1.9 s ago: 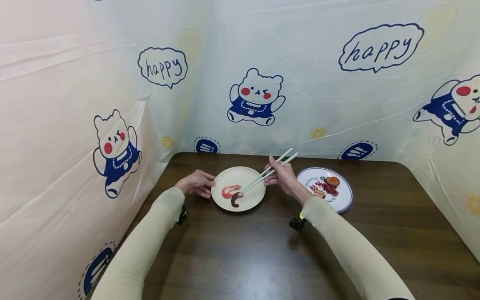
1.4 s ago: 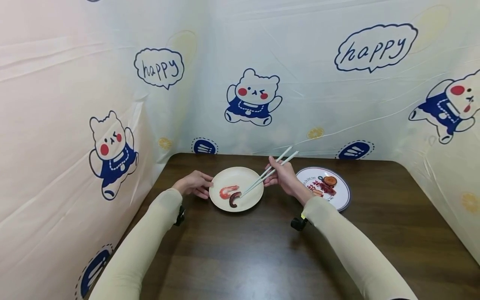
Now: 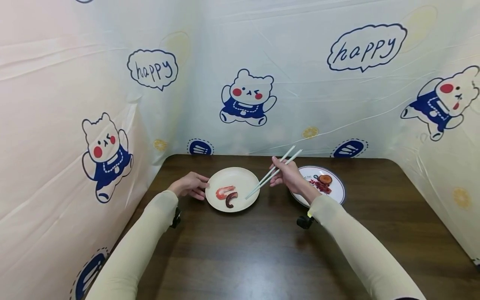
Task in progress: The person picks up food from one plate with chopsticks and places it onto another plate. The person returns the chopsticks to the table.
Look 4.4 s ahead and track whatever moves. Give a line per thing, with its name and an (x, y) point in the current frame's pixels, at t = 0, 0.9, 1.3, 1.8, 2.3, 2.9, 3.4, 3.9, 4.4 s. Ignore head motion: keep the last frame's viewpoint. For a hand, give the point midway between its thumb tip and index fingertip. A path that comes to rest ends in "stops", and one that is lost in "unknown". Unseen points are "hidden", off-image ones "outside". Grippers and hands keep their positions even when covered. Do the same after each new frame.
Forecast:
pair of pale green chopsticks: (273, 172) (284, 170) (287, 170) (295, 166) (304, 165) (314, 164) (319, 164) (327, 164) (338, 163)
right hand: (265, 163) (275, 163) (279, 161) (288, 157) (298, 156) (308, 155) (313, 156) (318, 157) (325, 159)

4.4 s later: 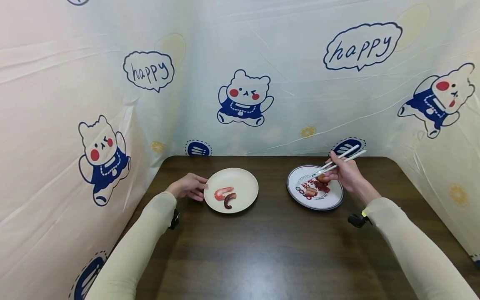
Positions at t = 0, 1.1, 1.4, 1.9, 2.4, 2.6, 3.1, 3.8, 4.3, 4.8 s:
pair of pale green chopsticks: (336, 163) (351, 170) (355, 170) (361, 171) (361, 172) (359, 173) stops
right hand: (323, 158) (343, 163) (349, 163) (355, 163) (354, 165) stops

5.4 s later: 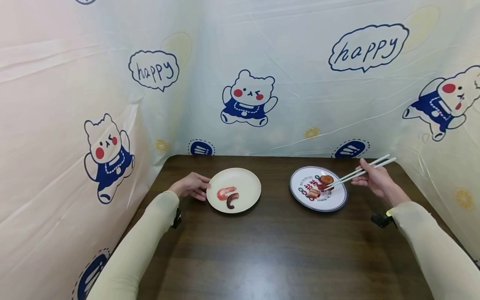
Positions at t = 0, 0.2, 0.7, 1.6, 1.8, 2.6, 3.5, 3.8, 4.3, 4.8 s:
pair of pale green chopsticks: (359, 172) (358, 172) (357, 170) (352, 166) (348, 166) (336, 166) (322, 164) (319, 163) (312, 164) (305, 164)
dark red meat slice: (325, 187) (325, 185) (322, 178) (317, 174) (313, 174) (303, 173) (291, 173) (286, 173) (280, 172) (274, 175)
right hand: (353, 165) (353, 164) (353, 162) (347, 159) (345, 159) (331, 158) (317, 156) (313, 156) (306, 155) (300, 156)

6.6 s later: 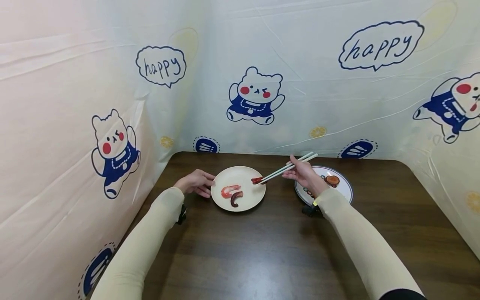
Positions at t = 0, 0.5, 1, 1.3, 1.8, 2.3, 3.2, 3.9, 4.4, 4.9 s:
pair of pale green chopsticks: (287, 168) (281, 169) (275, 169) (272, 168) (269, 168) (264, 169) (260, 170) (261, 169) (263, 168) (269, 168)
dark red meat slice: (257, 181) (251, 181) (244, 179) (241, 177) (237, 177) (232, 179) stops
right hand: (282, 160) (276, 161) (270, 161) (267, 160) (264, 161) (258, 161) (255, 162) (256, 161) (258, 159) (263, 158)

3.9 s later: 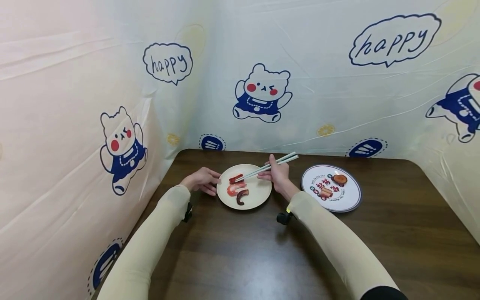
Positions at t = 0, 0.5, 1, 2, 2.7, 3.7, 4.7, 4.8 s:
pair of pale green chopsticks: (267, 167) (270, 166) (275, 166) (290, 163) (308, 160) (328, 161) (344, 168) (348, 168)
right hand: (262, 159) (264, 158) (269, 156) (285, 154) (303, 150) (323, 152) (338, 159) (340, 160)

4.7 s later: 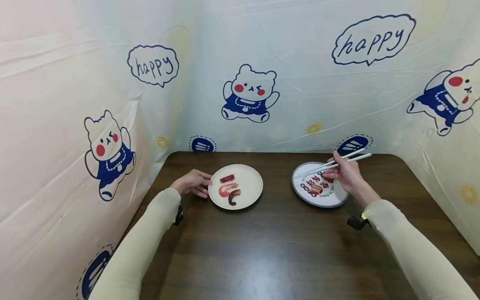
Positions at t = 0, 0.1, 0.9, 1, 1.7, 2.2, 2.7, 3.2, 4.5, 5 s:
pair of pale green chopsticks: (331, 165) (335, 165) (351, 168) (353, 169) (360, 172) (364, 175) (361, 177) (359, 174) (351, 165) (351, 165)
right hand: (326, 156) (327, 157) (339, 162) (340, 163) (349, 166) (353, 168) (352, 170) (346, 167) (336, 161) (335, 161)

